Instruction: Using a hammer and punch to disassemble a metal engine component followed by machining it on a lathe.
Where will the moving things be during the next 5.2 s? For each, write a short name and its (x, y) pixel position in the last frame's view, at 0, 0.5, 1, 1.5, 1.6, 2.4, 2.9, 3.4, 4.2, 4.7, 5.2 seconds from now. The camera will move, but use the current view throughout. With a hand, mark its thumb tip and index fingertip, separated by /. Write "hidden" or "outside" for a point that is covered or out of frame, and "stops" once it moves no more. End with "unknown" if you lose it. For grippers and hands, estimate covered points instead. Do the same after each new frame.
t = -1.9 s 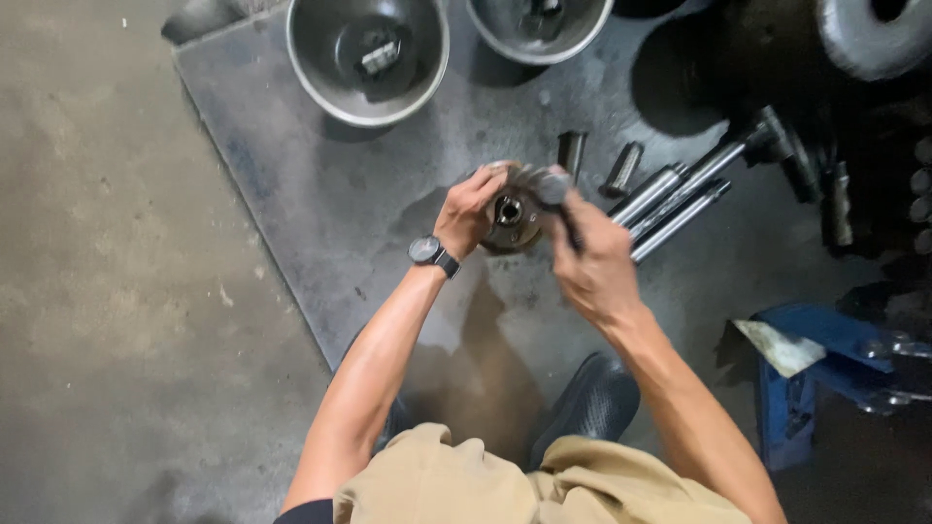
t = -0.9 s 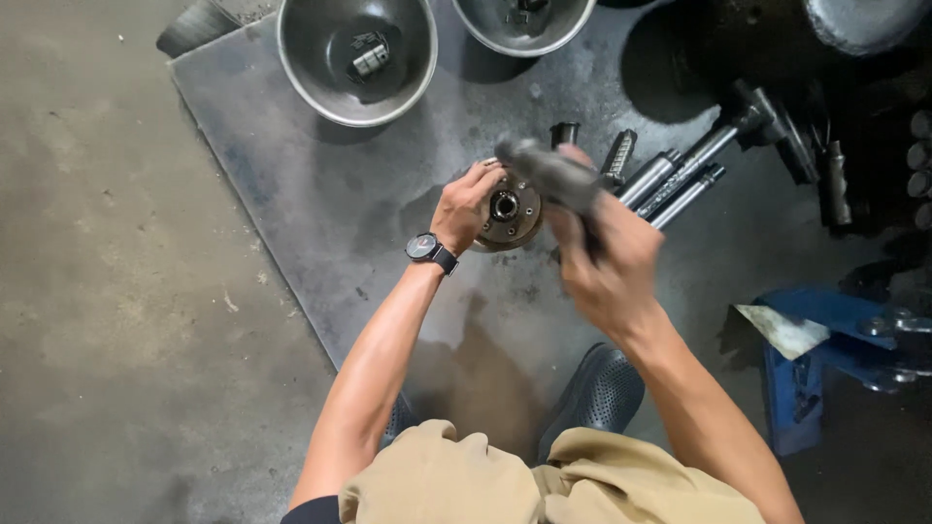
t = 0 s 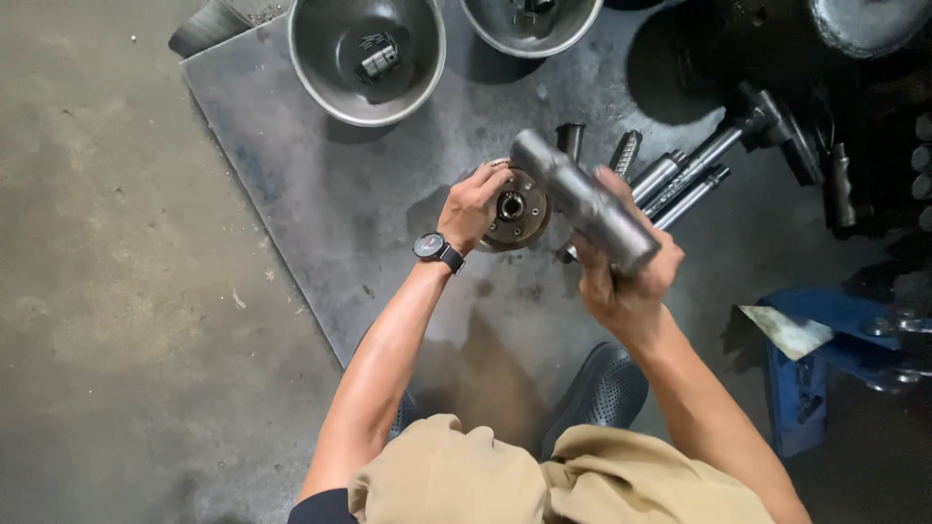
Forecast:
steel T-shaped hammer: (585, 207) (556, 196) (548, 183) (545, 198) (541, 189) (599, 180) (618, 183) (579, 198) (602, 191) (610, 195) (598, 197)
left hand: (494, 185)/(511, 171) (497, 186)/(513, 168) (499, 188)/(515, 166) (497, 189)/(511, 171) (499, 189)/(516, 169) (523, 175)/(533, 158) (515, 190)/(533, 161) (516, 194)/(539, 172) (514, 190)/(536, 173) (529, 174)/(532, 163) (520, 187)/(534, 169)
right hand: (574, 219)/(588, 182) (551, 212)/(558, 163) (545, 205)/(549, 157) (543, 213)/(547, 168) (544, 209)/(547, 165) (591, 201)/(595, 183) (607, 205)/(607, 183) (577, 219)/(587, 179) (596, 205)/(604, 172) (600, 217)/(602, 192) (587, 222)/(602, 176)

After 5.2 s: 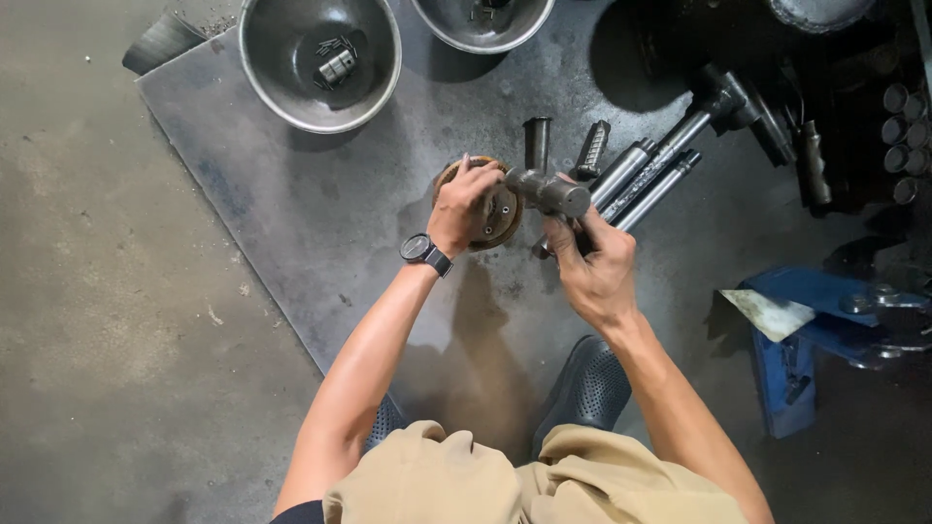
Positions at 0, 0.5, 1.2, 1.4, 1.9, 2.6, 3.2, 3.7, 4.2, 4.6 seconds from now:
steel T-shaped hammer: (555, 198) (545, 206) (575, 217) (631, 207) (662, 208) (687, 244) (687, 244) (687, 244) (687, 244) (692, 224)
thin steel punch: hidden hidden hidden hidden hidden hidden (593, 208) (520, 214) (488, 184) (492, 172)
left hand: (487, 189)/(499, 170) (482, 200)/(502, 178) (474, 191)/(479, 176) (422, 174)/(428, 155) (584, 275)/(597, 249) (570, 264)/(569, 250) (527, 242)/(529, 217) (490, 217)/(498, 209) (495, 188)/(498, 180) (496, 179)/(494, 164)
right hand: (544, 224)/(557, 176) (537, 228)/(539, 189) (564, 254)/(562, 228) (634, 231)/(638, 222) (672, 236)/(683, 224) (783, 248)/(792, 251) (599, 213)/(595, 203) (533, 224)/(525, 215) (571, 187)/(559, 184) (665, 244)/(714, 233)

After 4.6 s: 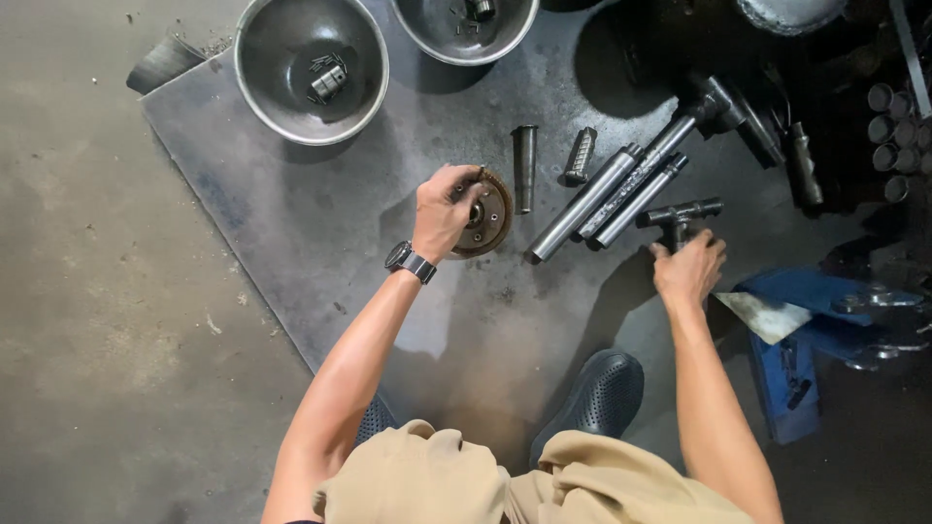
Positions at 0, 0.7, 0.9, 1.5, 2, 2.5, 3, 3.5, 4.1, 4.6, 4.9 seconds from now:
steel T-shaped hammer: (680, 226) (604, 222) (563, 215) (518, 201) (510, 204) (510, 215) (529, 195) (516, 205) (535, 213) (502, 214) (526, 213)
left hand: (480, 185)/(477, 170) (474, 188)/(475, 180) (477, 195)/(483, 182) (469, 202)/(485, 178) (471, 204)/(486, 181) (467, 206)/(483, 181) (466, 185)/(474, 173) (471, 196)/(478, 182) (468, 203)/(484, 186) stops
right hand: (654, 247)/(702, 234) (608, 254)/(621, 215) (559, 260)/(569, 216) (519, 246)/(525, 191) (518, 242)/(527, 189) (526, 248)/(528, 209) (527, 240)/(536, 200) (516, 249)/(529, 199) (531, 251)/(538, 223) (529, 247)/(538, 212) (527, 243)/(544, 194)

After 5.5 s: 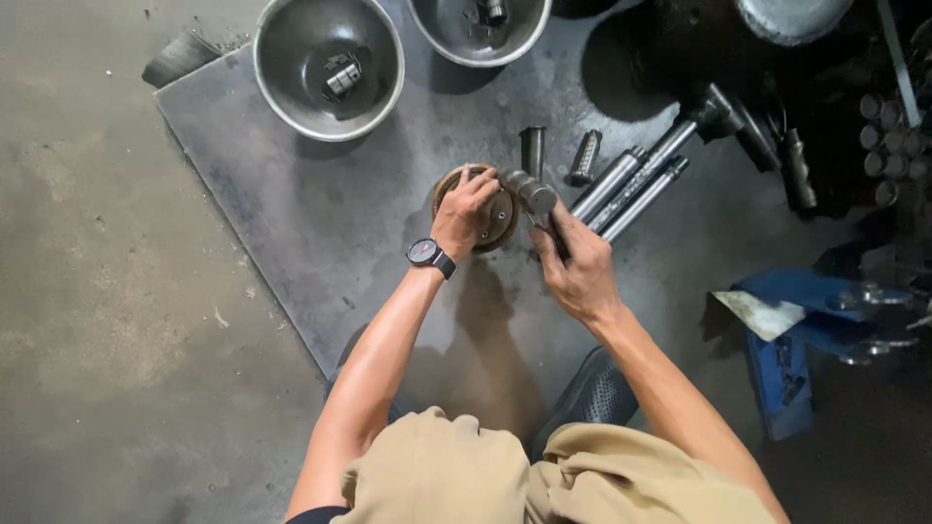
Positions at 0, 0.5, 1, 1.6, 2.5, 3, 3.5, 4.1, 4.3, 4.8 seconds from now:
steel T-shaped hammer: (534, 199) (524, 216) (563, 120) (551, 138) stops
dark toothed gear with holes: (494, 220) (494, 220) (494, 220) (494, 220) (494, 220) (494, 220) (494, 220) (456, 214) stops
round metal cover plate with rivet holes: (497, 217) (497, 217) (497, 217) (497, 217) (497, 217) (497, 217) (497, 217) (453, 215) stops
thin steel punch: (495, 178) (491, 184) (482, 172) (578, 204) hidden hidden hidden hidden hidden hidden
left hand: (481, 209)/(498, 186) (485, 210)/(497, 186) (492, 180)/(486, 167) (553, 212)/(595, 170) (779, 71)/outside (775, 75)/outside (486, 162)/(519, 110) (454, 262)/(428, 196) (453, 256)/(428, 193) (453, 250)/(419, 191)
right hand: (532, 235)/(548, 185) (529, 246)/(539, 203) (556, 168)/(579, 115) (590, 200)/(579, 200) outside outside (556, 189)/(574, 150) (461, 257)/(454, 171) stops

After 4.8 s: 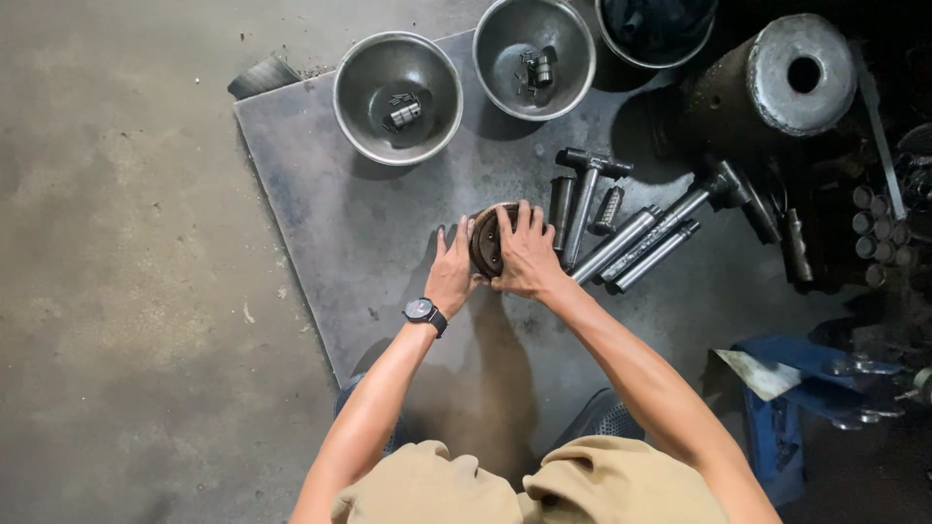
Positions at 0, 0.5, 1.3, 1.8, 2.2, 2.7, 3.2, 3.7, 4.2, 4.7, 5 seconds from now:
dark toothed gear with holes: (492, 245) (541, 238) (562, 245) (576, 260) (523, 228) (514, 222) (473, 244) (419, 256) (437, 256) (433, 263) (429, 269)
round metal cover plate with rivet holes: (492, 245) hidden hidden hidden (789, 107) (785, 82) (814, 83) stops
left hand: (485, 277)/(465, 217) (494, 241)/(467, 189) (569, 308)/(559, 187) (573, 322)/(571, 203) (522, 265)/(520, 201) (443, 202)/(530, 196) (418, 235)/(489, 219) (364, 239)/(430, 222) (390, 232)/(447, 232) (403, 225)/(455, 242) (397, 229)/(453, 248)
right hand: (493, 287)/(503, 205) (546, 264)/(539, 210) (623, 237)/(547, 215) (635, 248)/(554, 227) (848, 102)/(818, 100) (812, 93)/(824, 87) (535, 196)/(524, 156) (437, 225)/(439, 205) (453, 226)/(458, 213) (438, 240)/(432, 219) (430, 242)/(432, 223)

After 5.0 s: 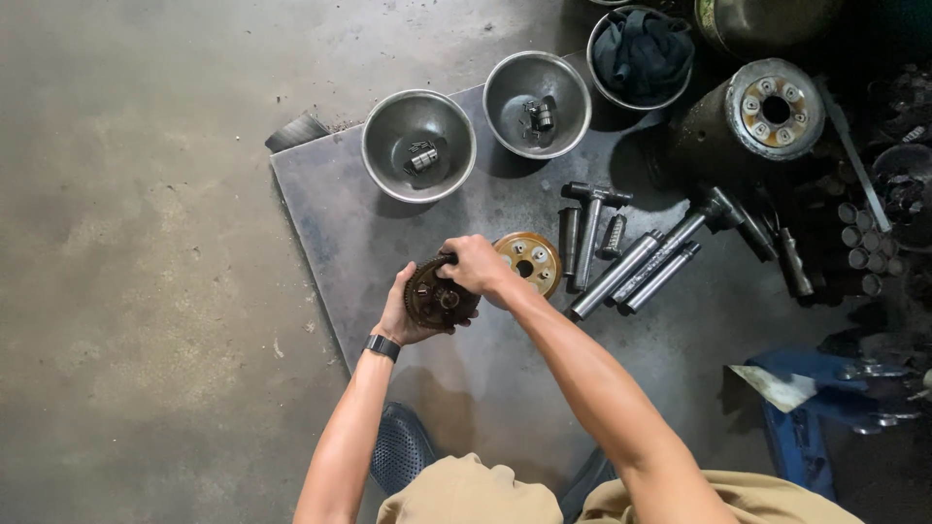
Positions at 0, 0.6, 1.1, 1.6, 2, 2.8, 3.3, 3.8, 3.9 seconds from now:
dark toothed gear with holes: (441, 295) (431, 300) (431, 290) (443, 266) (434, 284) (437, 290) stops
left hand: (410, 259)/(463, 275) (403, 267)/(452, 281) (396, 268)/(453, 271) (416, 267)/(420, 263) (411, 288)/(412, 280) (410, 288)/(412, 282) stops
right hand: (441, 271)/(441, 253) (435, 274)/(433, 259) (446, 265)/(446, 235) (465, 250)/(465, 239) (456, 266)/(459, 256) (455, 277)/(456, 268) (456, 281)/(460, 273) (451, 276)/(453, 265) (451, 277)/(451, 267)

